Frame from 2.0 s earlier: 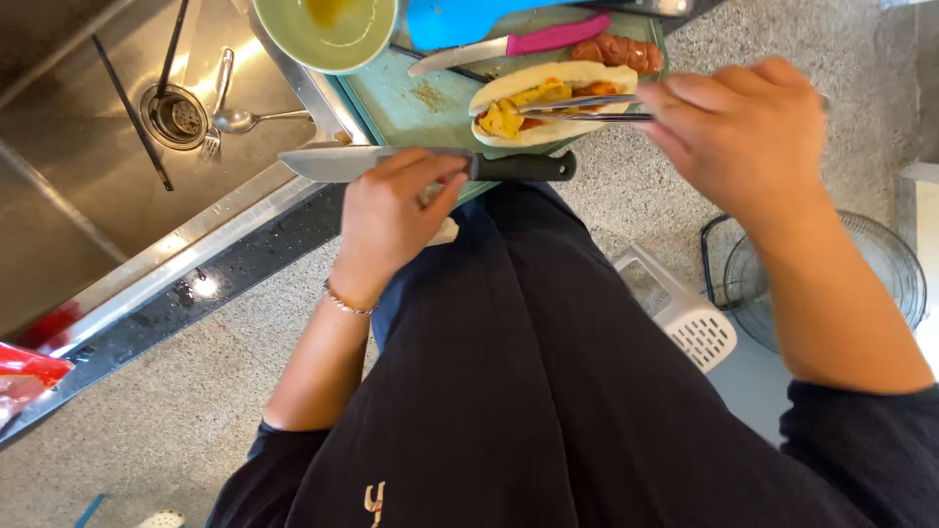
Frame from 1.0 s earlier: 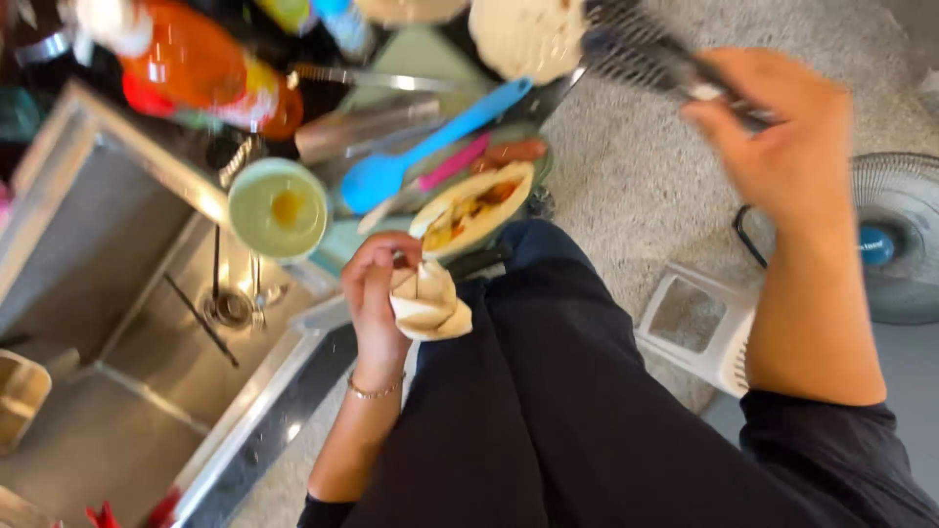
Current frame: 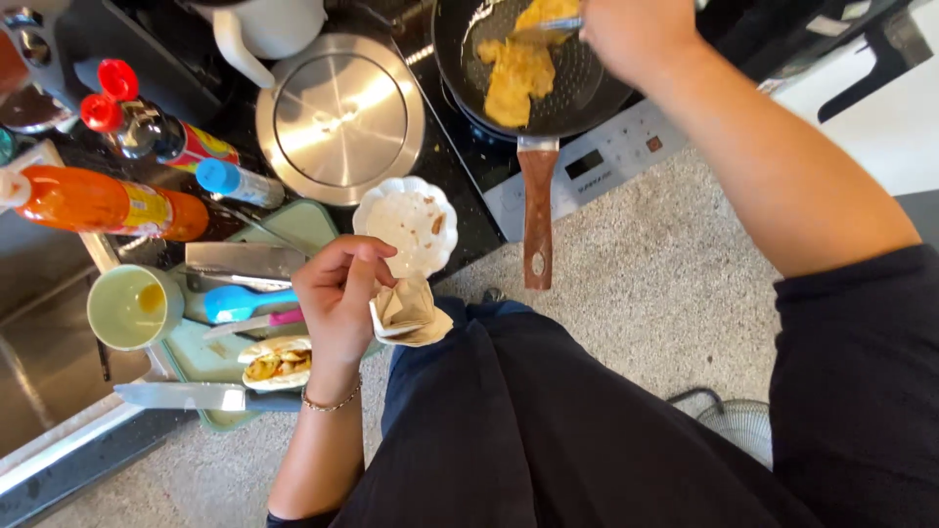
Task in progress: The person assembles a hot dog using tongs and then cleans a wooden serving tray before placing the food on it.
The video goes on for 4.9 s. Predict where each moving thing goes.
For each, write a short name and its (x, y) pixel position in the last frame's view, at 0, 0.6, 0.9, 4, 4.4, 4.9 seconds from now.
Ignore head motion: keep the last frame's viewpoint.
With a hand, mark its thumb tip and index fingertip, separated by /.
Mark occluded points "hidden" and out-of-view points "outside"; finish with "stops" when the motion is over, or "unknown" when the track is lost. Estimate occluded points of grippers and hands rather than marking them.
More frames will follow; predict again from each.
metal tongs: (569, 25) (557, 62) (568, 44) hidden (363, 366) (375, 365)
crumpled paper napkin: (409, 312) (476, 191) (454, 211) (209, 420) (225, 433) (254, 411)
folded fried egg piece: (515, 79) (515, 79) (515, 79) hidden (296, 357) (306, 349)
fried egg piece: (546, 18) (547, 45) (553, 33) hidden hidden hidden
left hand: (370, 248)/(387, 255) (514, 119)/(512, 109) (494, 148)/(497, 138) (210, 372)/(208, 364) (245, 396)/(235, 382) (270, 374)/(254, 347)
right hand: (587, 30)/(602, 22) (592, 63)/(599, 62) (594, 70)/(609, 33) unknown

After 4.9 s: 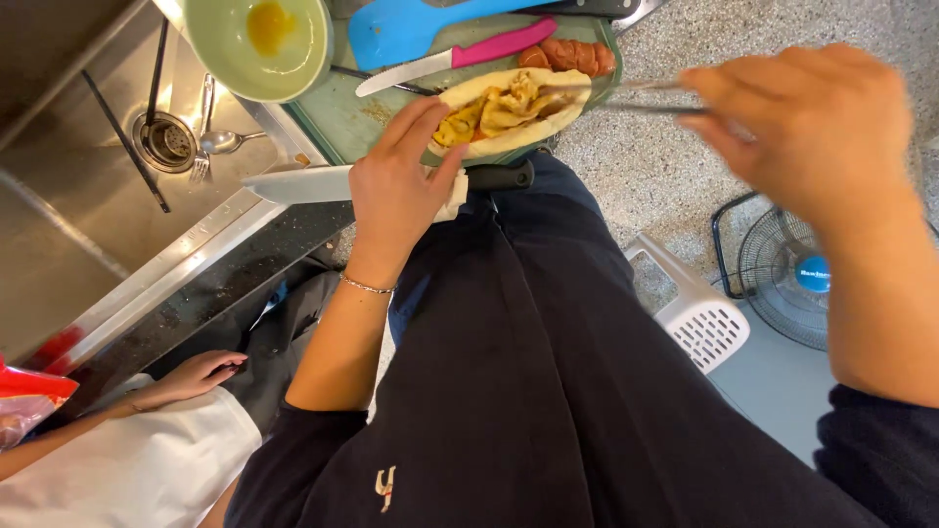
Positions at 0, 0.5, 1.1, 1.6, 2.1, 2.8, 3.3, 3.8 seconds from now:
metal tongs: (668, 97) (614, 98) (613, 89) (769, 50) outside outside outside outside
crumpled paper napkin: (453, 195) (455, 199) (452, 195) (465, 204) (697, 54) outside (674, 75) (439, 214)
hot dog bun: (511, 111) (511, 114) (506, 110) (511, 109) (531, 93) stops
left hand: (463, 147)/(443, 108) (467, 152)/(446, 100) (466, 151)/(445, 96) (469, 139)/(453, 94) outside outside outside (375, 135)/(390, 127)
right hand: (674, 122)/(682, 83) (630, 114)/(632, 76) (642, 102)/(650, 75) (767, 89)/(801, 26) outside outside outside outside

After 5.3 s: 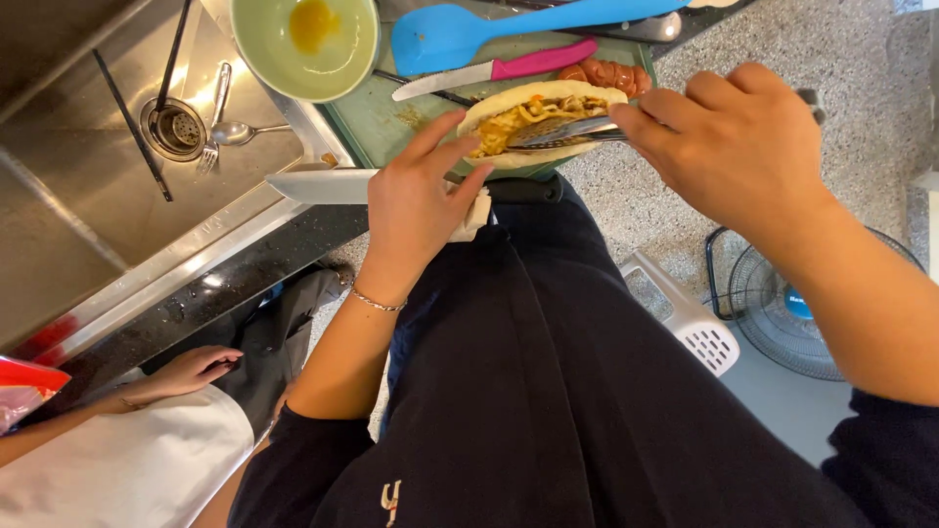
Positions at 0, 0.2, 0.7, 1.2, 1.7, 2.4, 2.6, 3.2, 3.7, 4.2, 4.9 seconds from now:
metal tongs: (599, 129) (601, 125) (634, 130) (637, 123) (622, 117) (721, 120) (870, 48) outside (826, 6) (657, 125) (657, 129)
crumpled paper napkin: (472, 217) (479, 217) (477, 211) (477, 211) (476, 210) (473, 210) (489, 211) (498, 244) (486, 222) (481, 210) (486, 212)
left hand: (487, 169)/(472, 145) (496, 173)/(479, 122) (493, 171)/(478, 116) (494, 168)/(480, 112) (495, 168)/(476, 111) (492, 167)/(475, 113) (502, 159)/(487, 102) (496, 183)/(480, 142) (499, 177)/(480, 115) (509, 179)/(503, 99) (513, 177)/(499, 99)
right hand: (636, 132)/(622, 109) (639, 129)/(623, 99) (670, 132)/(662, 110) (666, 139)/(665, 105) (651, 132)/(647, 99) (715, 145)/(733, 111) (846, 104)/(898, 54) outside (841, 39)/outside (674, 153)/(687, 115) (712, 132)/(694, 108)

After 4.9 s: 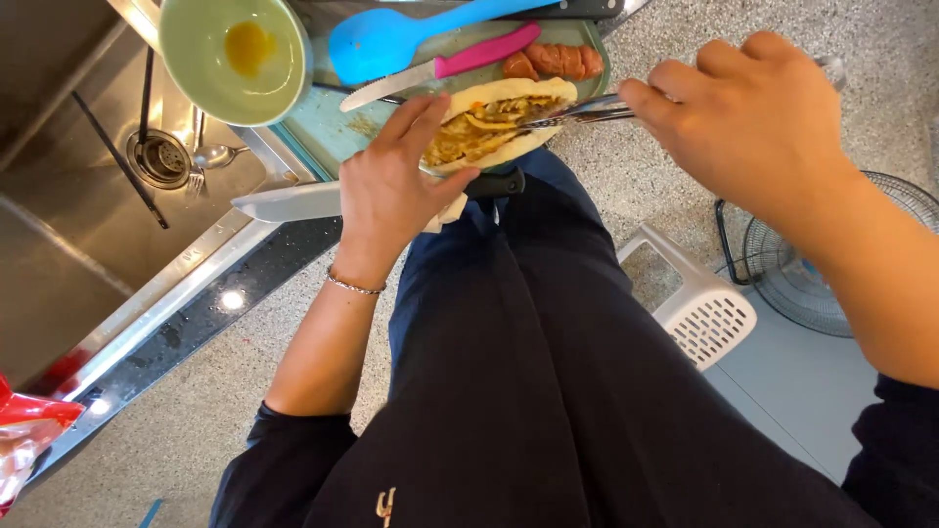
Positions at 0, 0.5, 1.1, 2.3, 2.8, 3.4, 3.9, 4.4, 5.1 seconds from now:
metal tongs: (605, 109) (585, 111) (591, 135) (589, 55) (622, 38) (622, 37) (647, 26) (538, 115) (514, 131)
crumpled paper napkin: (448, 211) (448, 213) (449, 211) (439, 221) (437, 214) (437, 216) (403, 159) (427, 235) (432, 221)
sausage piece: (544, 59) (544, 59) (544, 59) (548, 60) (512, 35) (550, 54) (535, 59) (459, 143) (433, 152)
sausage piece: (518, 66) (518, 66) (518, 66) (518, 66) (488, 40) (522, 55) stops
left hand: (472, 172)/(443, 97) (470, 175)/(442, 98) (473, 173)/(443, 92) (456, 174)/(420, 112) (453, 165)/(423, 119) (450, 165)/(425, 126) (452, 96)/(467, 18) (433, 184)/(411, 151) (451, 176)/(420, 122)
right hand: (660, 105)/(638, 83) (646, 107)/(615, 84) (643, 129)/(635, 108) (651, 53)/(641, 29) (672, 82)/(677, 22) (677, 48)/(668, 13) (711, 15)/outside (569, 127)/(551, 87) (550, 129)/(530, 99)

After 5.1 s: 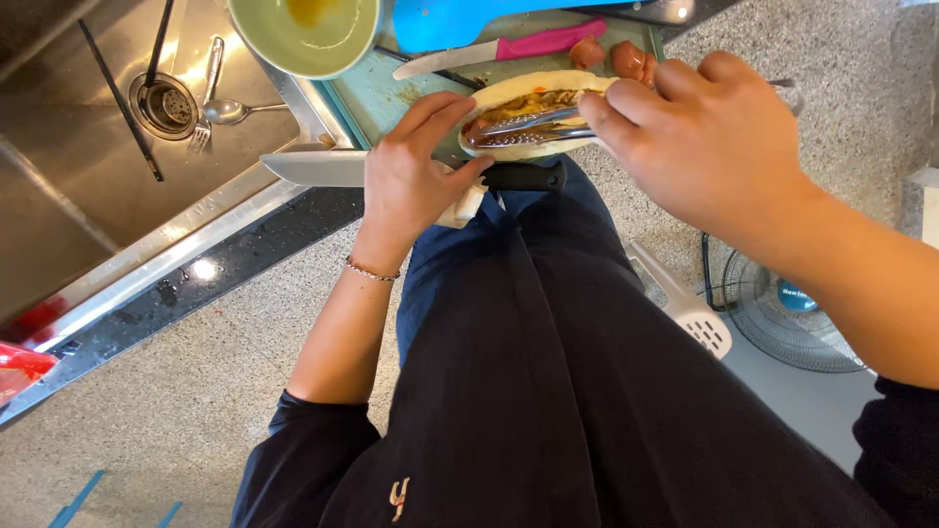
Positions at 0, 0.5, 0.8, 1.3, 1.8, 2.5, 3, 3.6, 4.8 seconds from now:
metal tongs: (572, 123) (703, 71) (686, 63) (711, 58) (625, 109) (624, 109) (750, 87) (712, 70) (699, 56)
crumpled paper napkin: (464, 205) (464, 207) (470, 206) (472, 205) (473, 202) (487, 206) (488, 207) (453, 202) (456, 209)
hot dog bun: (534, 114) (546, 114) (546, 113) (547, 111) (545, 108) (554, 105) (554, 107) (541, 104) (530, 108)
sausage piece: (483, 133) (497, 119) stops
sausage piece: (587, 53) (587, 53) (593, 41) (601, 43) (530, 110) (528, 113) (531, 112) (513, 116) (513, 116)
sausage piece: (627, 60) (627, 60) (627, 60) (627, 60) (627, 60) (627, 60) (627, 60) (609, 53) (575, 52)
sausage end piece: (647, 69) (647, 69) (647, 69) (647, 69) (647, 69) (647, 69) (647, 69) (631, 57) (595, 46)
left hand: (488, 163)/(469, 102) (486, 159)/(470, 101) (491, 162)/(475, 96) (492, 160)/(476, 99) (495, 158)/(474, 98) (503, 159)/(531, 115) (517, 162)/(508, 111) (489, 152)/(445, 71) (484, 158)/(466, 89)
right hand: (609, 126)/(596, 92) (700, 117)/(719, 77) (694, 101)/(714, 52) (725, 89)/(747, 46) (658, 133)/(652, 78) (659, 140)/(655, 81) (756, 124)/(791, 72) (719, 105)/(742, 54) (727, 91)/(744, 56)

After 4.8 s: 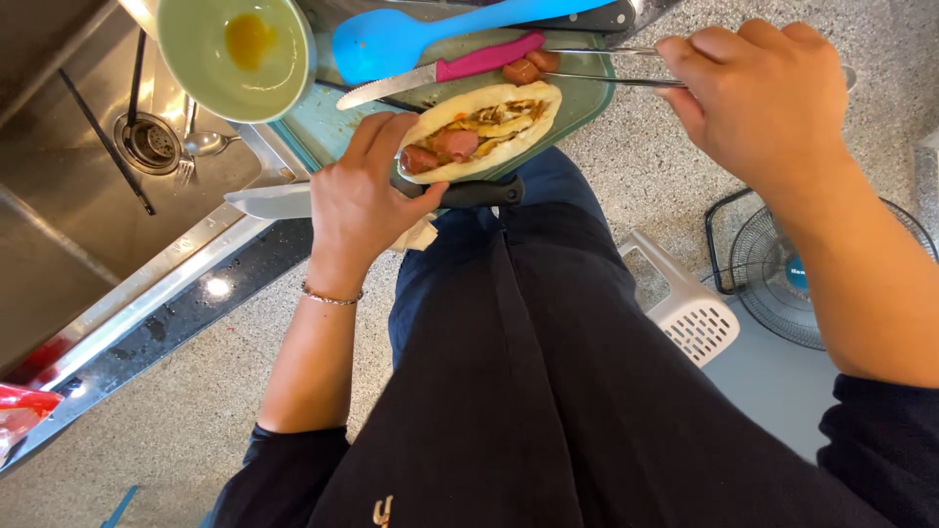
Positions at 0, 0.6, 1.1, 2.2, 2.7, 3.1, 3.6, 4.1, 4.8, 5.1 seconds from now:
metal tongs: (643, 66) (637, 86) (607, 102) (620, 123) (600, 125) (613, 121) (621, 113) (614, 119) (623, 113) (607, 120)
crumpled paper napkin: (417, 235) (417, 234) (420, 234) (415, 234) (459, 227) (478, 205) (486, 202) (465, 235) (449, 252) (450, 255)
hot dog bun: (480, 131) (482, 136) (486, 135) (482, 135) (499, 126) (508, 122) (514, 123) (507, 122) (497, 126) (491, 126)
sausage piece: (521, 70) (526, 75) (526, 74) (486, 111) (484, 124) (494, 125) (499, 123) (492, 114) (489, 117) (488, 123)
sausage end piece: (543, 62) (543, 62) (551, 56) (524, 115) (516, 128) (524, 122) (529, 115) (529, 118) (545, 111) (540, 117)
left hand: (442, 182)/(413, 119) (440, 188)/(422, 124) (440, 185)/(426, 121) (443, 186)/(424, 114) (485, 156)/(483, 121) (494, 121)/(484, 119) (490, 122)/(484, 127) (496, 138)/(495, 118) (487, 172)/(480, 99) (489, 172)/(483, 111)
right hand: (675, 97)/(685, 64) (657, 110)/(664, 74) (625, 129)/(633, 100) (642, 137)/(642, 100) (632, 152)/(624, 108) (642, 147)/(635, 101) (653, 140)/(639, 97) (637, 140)/(630, 100) (641, 149)/(643, 87) (620, 140)/(628, 103)

